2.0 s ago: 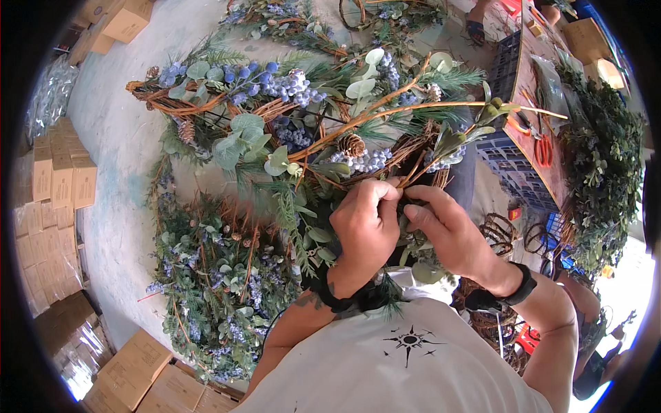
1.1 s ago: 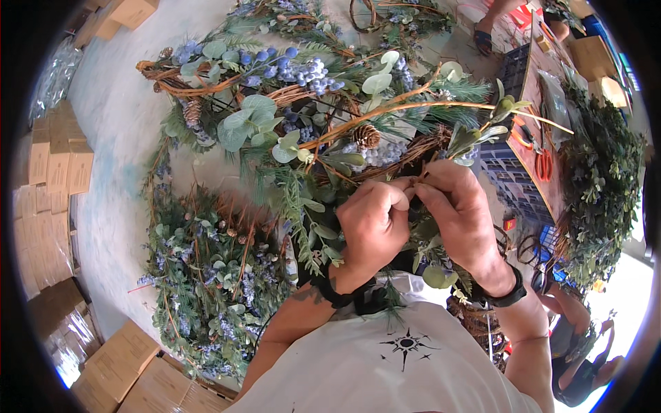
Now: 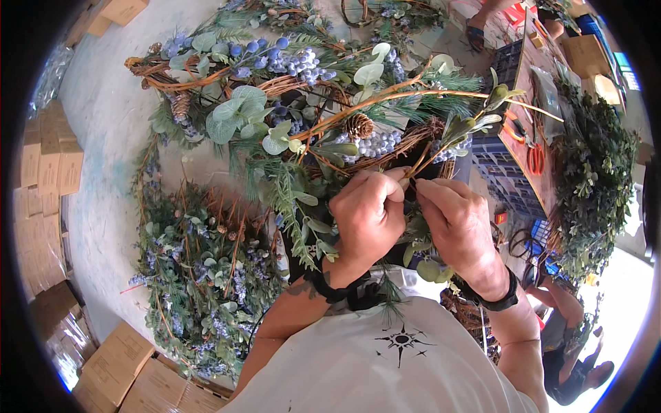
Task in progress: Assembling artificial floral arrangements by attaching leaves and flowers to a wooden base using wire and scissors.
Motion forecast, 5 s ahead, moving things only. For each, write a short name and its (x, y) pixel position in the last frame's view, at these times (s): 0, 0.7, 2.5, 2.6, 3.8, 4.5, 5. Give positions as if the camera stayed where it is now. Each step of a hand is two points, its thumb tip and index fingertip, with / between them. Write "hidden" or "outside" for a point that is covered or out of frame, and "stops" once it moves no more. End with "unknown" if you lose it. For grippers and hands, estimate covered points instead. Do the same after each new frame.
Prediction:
twig cone frame with blue-berry greenery garland: (318, 114) (318, 112) (299, 111) (298, 112) (315, 130) (382, 151) (358, 72)
left hand: (401, 181)/(395, 191) (396, 183)/(393, 194) (399, 191)/(401, 194) (398, 191)/(399, 194) (398, 130)/(390, 123) (305, 12)/(339, 31) (423, 143)/(391, 144)
right hand: (425, 200)/(420, 185) (425, 201)/(421, 185) (408, 173)/(401, 171) (407, 174)/(402, 174) (452, 171)/(435, 175) (401, 137)/(410, 83) (405, 185)/(389, 170)

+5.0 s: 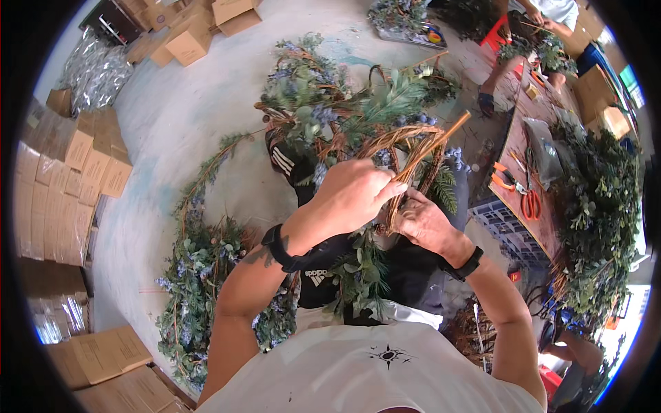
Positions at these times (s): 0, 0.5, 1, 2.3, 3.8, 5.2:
twig cone frame with blue-berry greenery garland: (362, 139) (355, 151) (371, 155) (371, 136) (362, 142) (376, 169)
orange-handled cutting pliers: (507, 180) (507, 180) (507, 180) (512, 185) (377, 182) (505, 176)
left hand: (398, 186)/(378, 189) (395, 217)/(381, 224) (388, 201)/(378, 198) (502, 184)/(500, 175) (370, 193)/(357, 185) (496, 182)/(494, 172)
right hand: (404, 233)/(388, 218) (412, 197)/(408, 190) (397, 190)/(383, 199) (386, 213)/(379, 213) (403, 197)/(389, 207) (381, 218)/(374, 219)

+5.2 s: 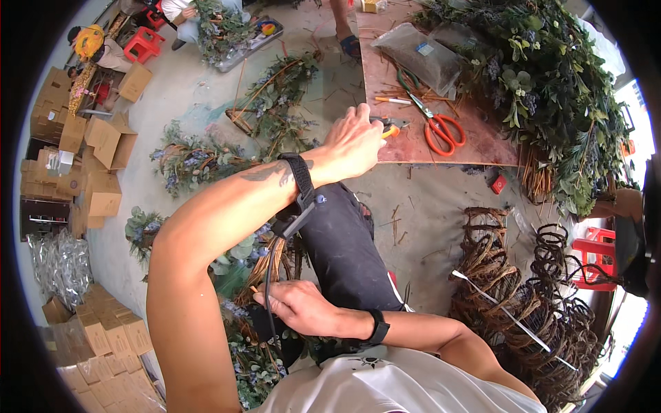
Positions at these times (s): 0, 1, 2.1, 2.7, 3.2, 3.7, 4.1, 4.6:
twig cone frame with blue-berry greenery garland: (236, 263) (207, 270) (206, 270) (210, 266) (216, 258) (214, 258) (203, 265) (205, 259)
left hand: (378, 147)/(371, 137) (278, 303)/(271, 297) (258, 295)/(247, 282) (264, 292)/(253, 276) (262, 288)/(258, 276) (273, 299)/(263, 276) (262, 280)/(258, 283) (264, 273)/(251, 265)
right hand: (267, 300)/(267, 300) (269, 253)/(271, 253) (269, 282)/(250, 276) (275, 272)/(271, 262) (290, 268)/(281, 253) (288, 286)/(273, 276) (267, 290)/(240, 276) (262, 253)/(265, 248)

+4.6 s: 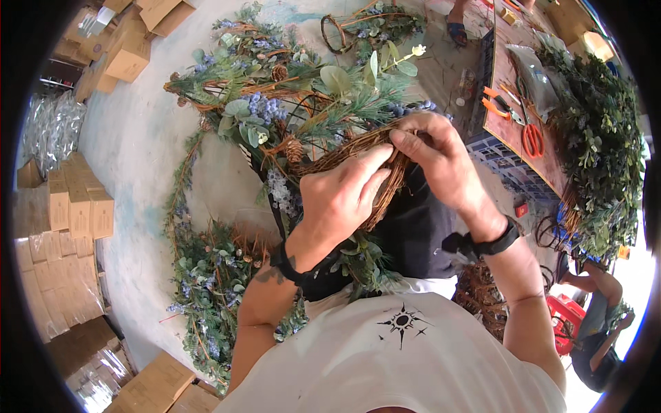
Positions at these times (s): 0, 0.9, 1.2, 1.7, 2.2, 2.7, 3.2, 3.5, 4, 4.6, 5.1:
twig cone frame with blue-berry greenery garland: (308, 119) (313, 122) (311, 124) (307, 125) (311, 130) (308, 129) (306, 127) (310, 123) (310, 136) (305, 134) (277, 177)
left hand: (382, 165)/(389, 147) (365, 177)/(377, 164) (357, 198)/(374, 171) (349, 193)/(375, 161) (380, 182)/(377, 178) (387, 187)/(380, 168) (389, 199)/(385, 169) (390, 197)/(389, 159) (354, 254)/(362, 232) (219, 239)/(238, 201) (502, 241)/(483, 242)
right hand: (393, 143)/(393, 141) (395, 168)/(375, 168) (390, 165)/(358, 177) (391, 165)/(354, 177) (392, 184)/(385, 179) (394, 166)/(396, 160) (408, 156)/(389, 162) (405, 150)/(391, 160) (390, 128)/(377, 125) (416, 69)/(404, 74) (422, 107)/(409, 113)

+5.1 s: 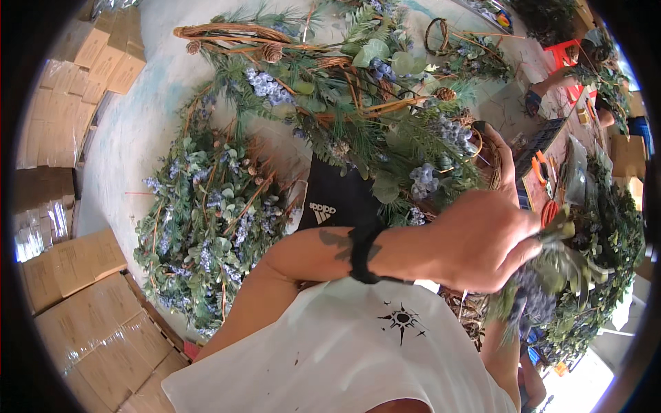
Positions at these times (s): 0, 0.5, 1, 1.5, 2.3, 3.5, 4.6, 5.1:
twig cone frame with blue-berry greenery garland: (356, 103) (355, 111) (363, 116) (372, 119) (384, 126) (381, 126) stops
left hand: (527, 248)/(511, 243) (497, 259)/(486, 247) (340, 240)/(349, 236) (410, 202)/(425, 197) (445, 235)/(462, 228) (448, 248)/(448, 241) (428, 81)/(424, 66) (386, 193)/(400, 166)
right hand: (495, 128)/(481, 127) (473, 287)/(495, 226) (490, 263)/(488, 259) (525, 234)/(513, 233) (499, 235)/(509, 219) (473, 256)/(477, 248) (475, 200)/(466, 192) (476, 198)/(474, 184)

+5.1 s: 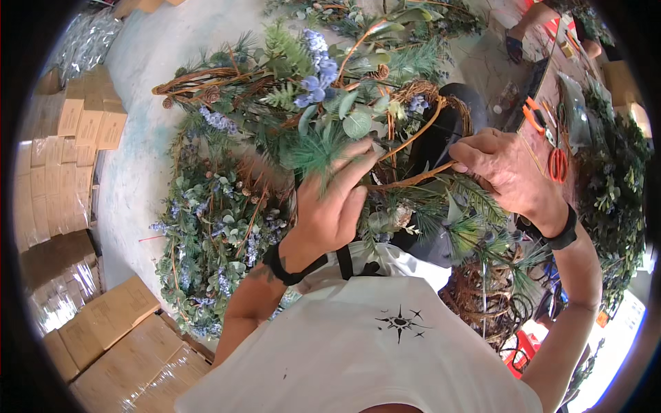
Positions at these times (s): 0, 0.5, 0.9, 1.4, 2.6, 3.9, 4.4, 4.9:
twig cone frame with blue-berry greenery garland: (330, 119) (317, 117) (325, 109) (324, 108) (322, 121) (353, 112) (357, 75) (353, 82)
left hand: (357, 188)/(364, 157) (343, 204)/(355, 182) (340, 208)/(359, 171) (365, 179)/(375, 148) (398, 190)/(407, 178) (403, 143)/(405, 142) (385, 130)/(382, 132) (390, 153)/(391, 157)
right hand: (464, 169)/(455, 154) (450, 216)/(445, 205) (479, 157)/(465, 139) (482, 134)/(469, 116) (449, 129)/(446, 123) (426, 168)/(436, 143) (388, 203)/(385, 187) (408, 206)/(414, 189)

